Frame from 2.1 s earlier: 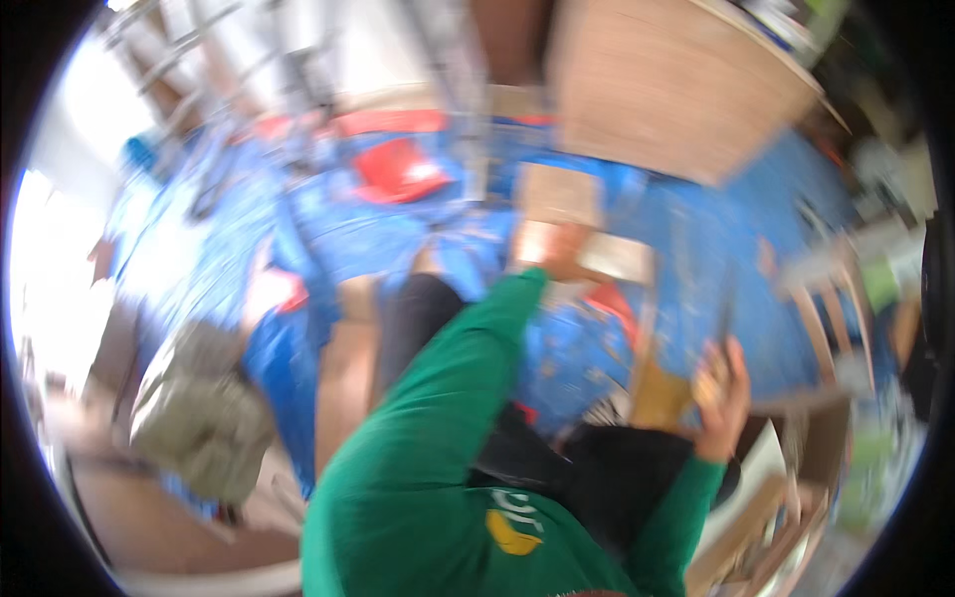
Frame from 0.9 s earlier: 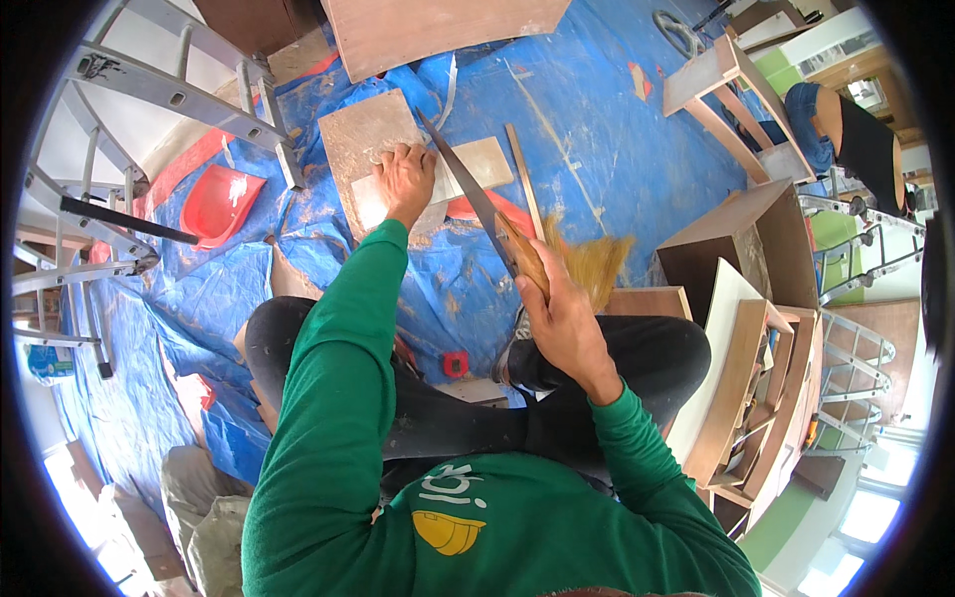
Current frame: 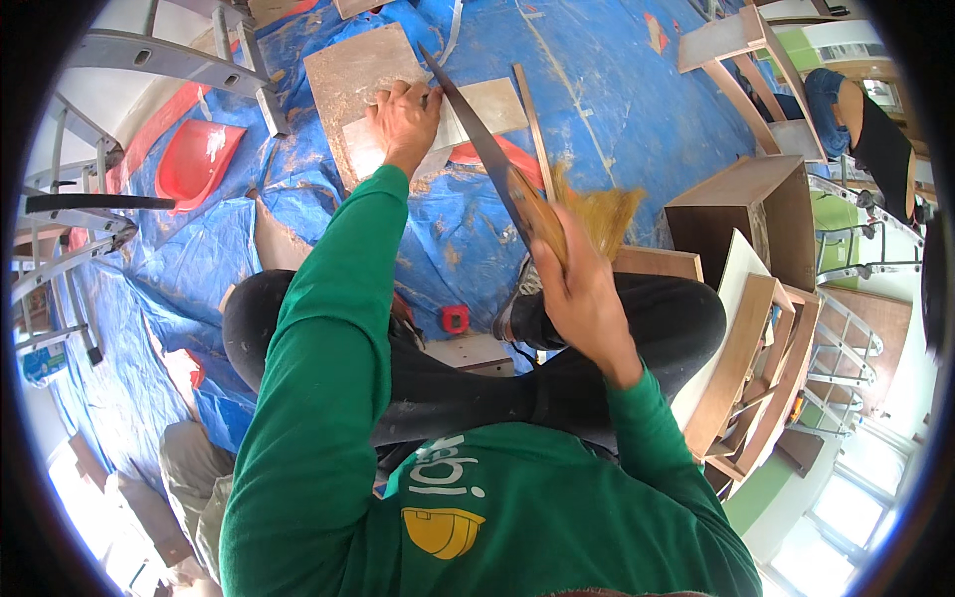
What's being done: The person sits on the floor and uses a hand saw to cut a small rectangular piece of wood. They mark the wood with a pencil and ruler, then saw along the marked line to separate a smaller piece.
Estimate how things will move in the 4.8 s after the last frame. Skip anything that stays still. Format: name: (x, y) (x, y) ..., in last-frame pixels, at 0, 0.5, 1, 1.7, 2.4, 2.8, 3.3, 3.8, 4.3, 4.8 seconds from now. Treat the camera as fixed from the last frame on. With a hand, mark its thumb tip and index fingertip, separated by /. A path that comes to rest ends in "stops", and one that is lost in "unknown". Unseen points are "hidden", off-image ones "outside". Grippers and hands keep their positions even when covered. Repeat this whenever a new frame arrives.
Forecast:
hand saw with wooden handle: (500, 167) (522, 214) (492, 170) (498, 182) (511, 200) (463, 117) (454, 93) (461, 117) (494, 168) (515, 202)
right hand: (542, 247)/(553, 205) (578, 325)/(591, 280) (543, 262)/(555, 221) (563, 297)/(576, 256) (573, 316)/(584, 279) (505, 179)/(521, 160) (489, 148)/(505, 140) (495, 174)/(511, 153) (552, 267)/(562, 235) (573, 307)/(580, 277)

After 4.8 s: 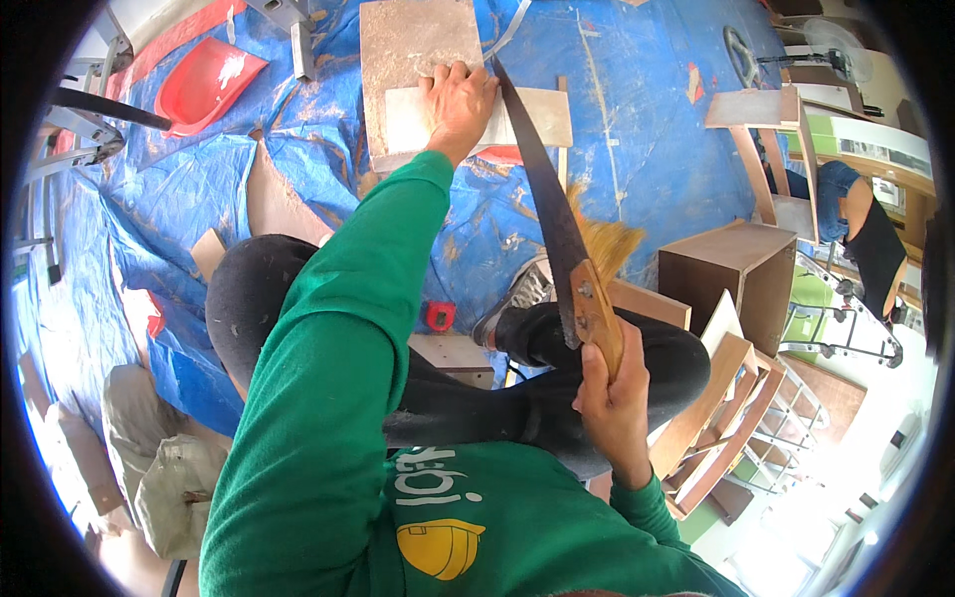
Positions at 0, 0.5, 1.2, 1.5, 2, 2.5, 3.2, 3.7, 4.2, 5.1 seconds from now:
hand saw with wooden handle: (557, 221) (536, 173) (555, 216) (514, 85) (523, 65) (535, 77) (541, 81) (578, 219) (497, 131) (486, 122)
pale rectangular wooden plank: (477, 118) (473, 117) (478, 118) (478, 114) (471, 90) (470, 88) (468, 90) (458, 86) (414, 83) (419, 73)
left hand: (493, 82)/(481, 81) (488, 80)/(476, 80) (491, 82)/(479, 82) (494, 85)/(479, 76) (457, 128)/(462, 59) (465, 104)/(471, 64) (475, 97)/(480, 60) (463, 97)/(463, 60) (418, 94)/(414, 58) (430, 96)/(421, 44)
right hand: (591, 339)/(601, 310) (566, 279)/(580, 255) (592, 333)/(598, 301) (533, 150)/(547, 148) (530, 148)/(547, 142) (532, 166)/(550, 163) (538, 168)/(559, 158) (596, 328)/(615, 303) (513, 225)/(529, 198) (512, 236)/(527, 209)

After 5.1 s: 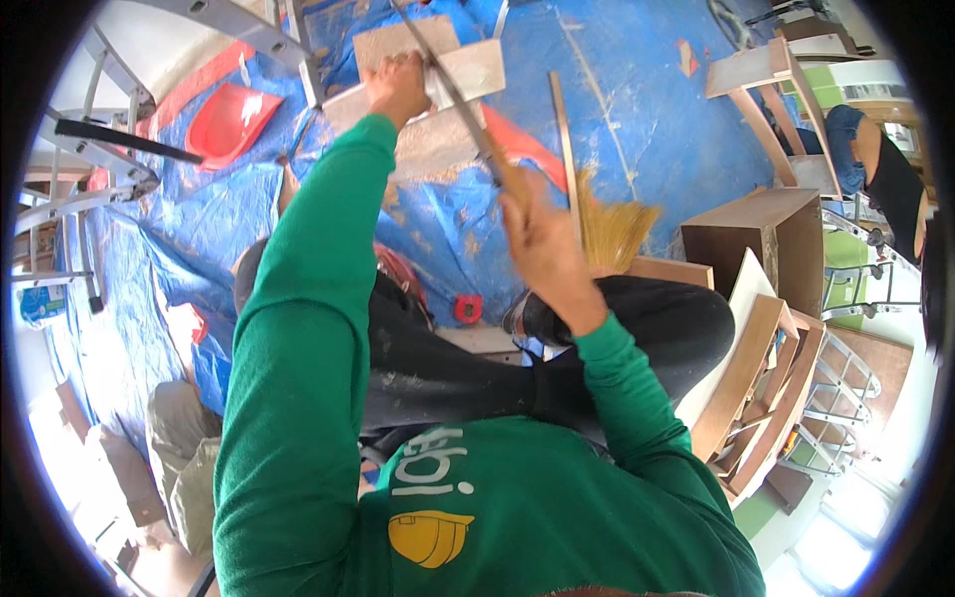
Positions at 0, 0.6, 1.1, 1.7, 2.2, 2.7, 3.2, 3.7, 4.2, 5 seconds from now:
hand saw with wooden handle: (464, 109) (458, 79) (477, 117) (503, 143) (539, 200) (498, 99) (522, 160) (557, 212) (505, 129) (560, 168)
pale rectangular wooden plank: (416, 87) (422, 88) (416, 88) (442, 90) (437, 84) (436, 74) (434, 88) (435, 84) (439, 87) (484, 109)
left hand: (429, 105)/(414, 61) (433, 109)/(420, 64) (428, 105)/(416, 64) (441, 96)/(444, 66) (446, 96)/(438, 57) (447, 97)/(439, 54) (443, 100)/(438, 65) (442, 93)/(436, 58) (436, 84)/(444, 62) (491, 103)/(487, 71)
right hand: (504, 203)/(514, 178) (485, 139)/(501, 123) (512, 182)/(526, 159) (528, 222)/(542, 192) (581, 316)/(598, 281) (529, 179)/(542, 161) (556, 250)/(569, 223) (599, 312)/(616, 272) (532, 206)/(548, 185) (601, 267)/(615, 239)

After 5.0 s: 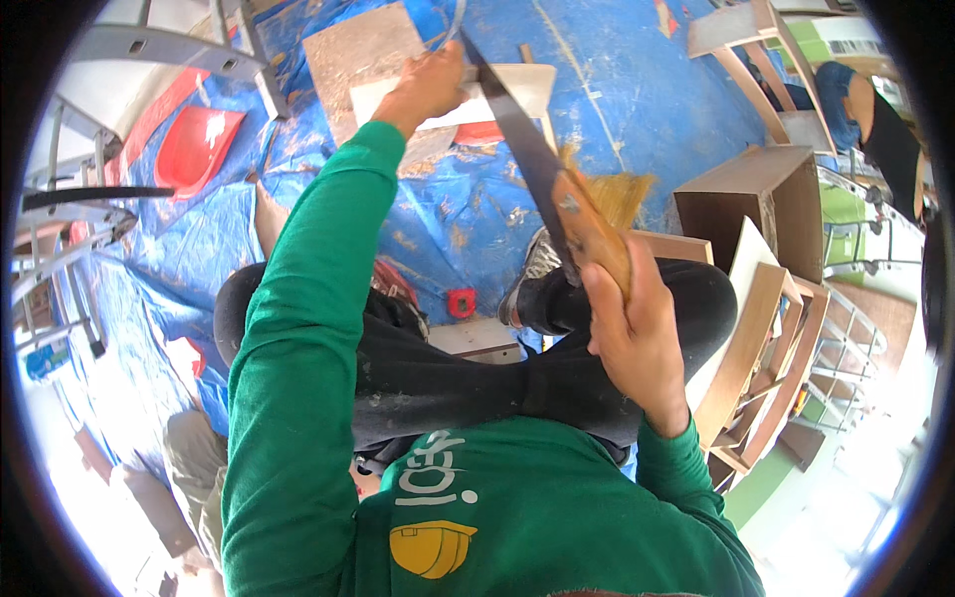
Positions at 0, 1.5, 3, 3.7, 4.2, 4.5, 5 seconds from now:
hand saw with wooden handle: (537, 164) (508, 118) (486, 103) (477, 84) (510, 140) (502, 128) (477, 88)
left hand: (460, 90)/(452, 56) (444, 78)/(431, 74) (451, 81)/(437, 83) stops
right hand: (591, 273)/(604, 237) (543, 173)/(539, 127) (534, 167)/(532, 124) (522, 155)/(521, 111) (563, 209)/(560, 157) (561, 203)/(558, 148) (523, 142)/(523, 101)

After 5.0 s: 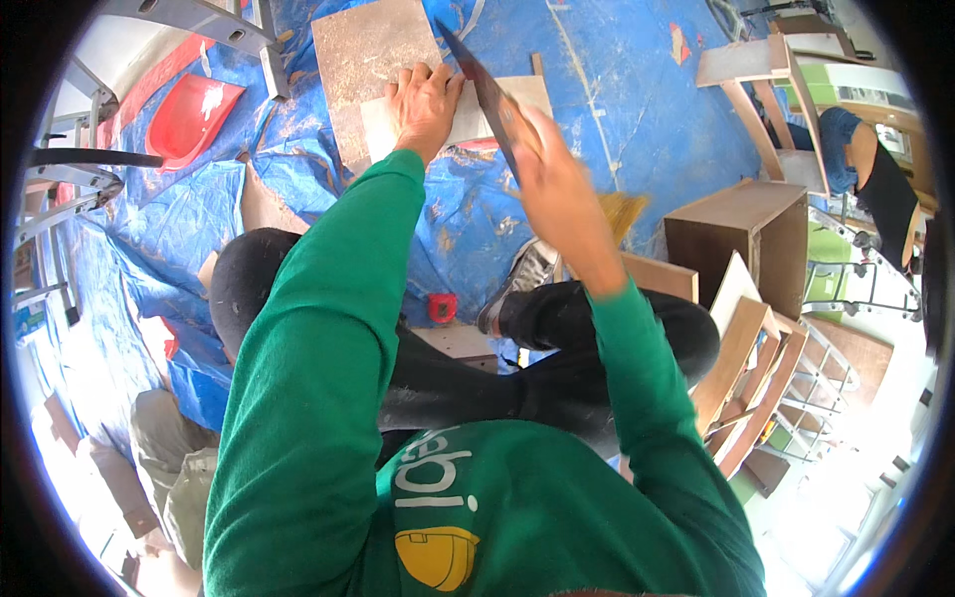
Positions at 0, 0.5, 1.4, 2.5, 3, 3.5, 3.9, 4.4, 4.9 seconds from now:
hand saw with wooden handle: (489, 97) (485, 92) (478, 77) (477, 87) (469, 75) (489, 125) (538, 207) (514, 174) (491, 127)
right hand: (530, 158)/(534, 116) (522, 160)/(532, 119) (506, 142)/(511, 99) (511, 149)/(516, 104) (504, 144)/(509, 103) (531, 194)/(536, 147) (597, 314)/(601, 255) (566, 270)/(573, 213) (526, 196)/(532, 145)

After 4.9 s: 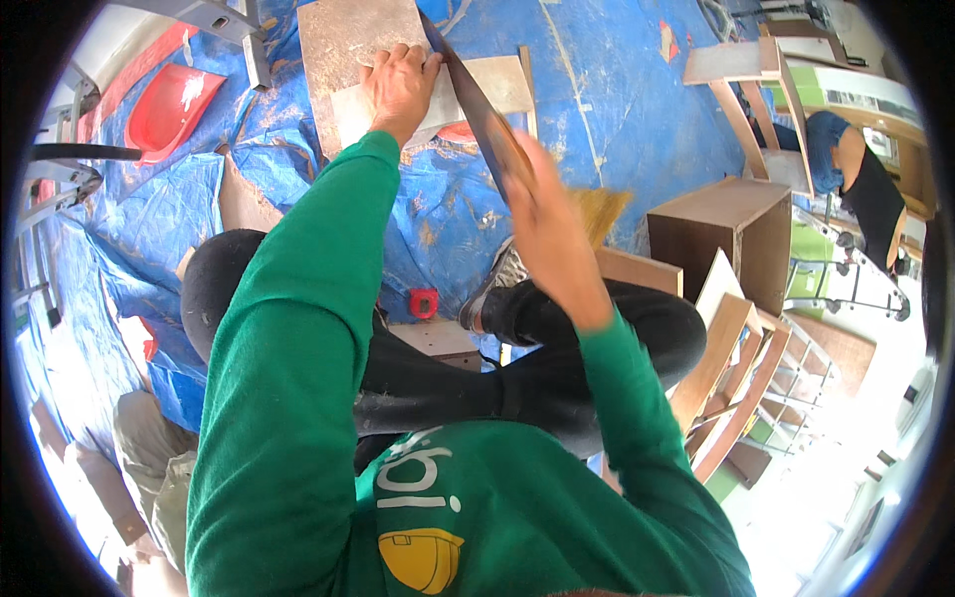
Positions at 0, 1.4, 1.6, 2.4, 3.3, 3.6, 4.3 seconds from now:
hand saw with wooden handle: (483, 119) (535, 207) (463, 71) (485, 135) (485, 121) (517, 195) (535, 217)
right hand: (517, 192)/(524, 140) (589, 316)/(599, 259) (493, 131)/(495, 98) (534, 224)/(543, 168) (517, 184)/(523, 136) (575, 313)/(585, 249) (585, 319)/(596, 259)

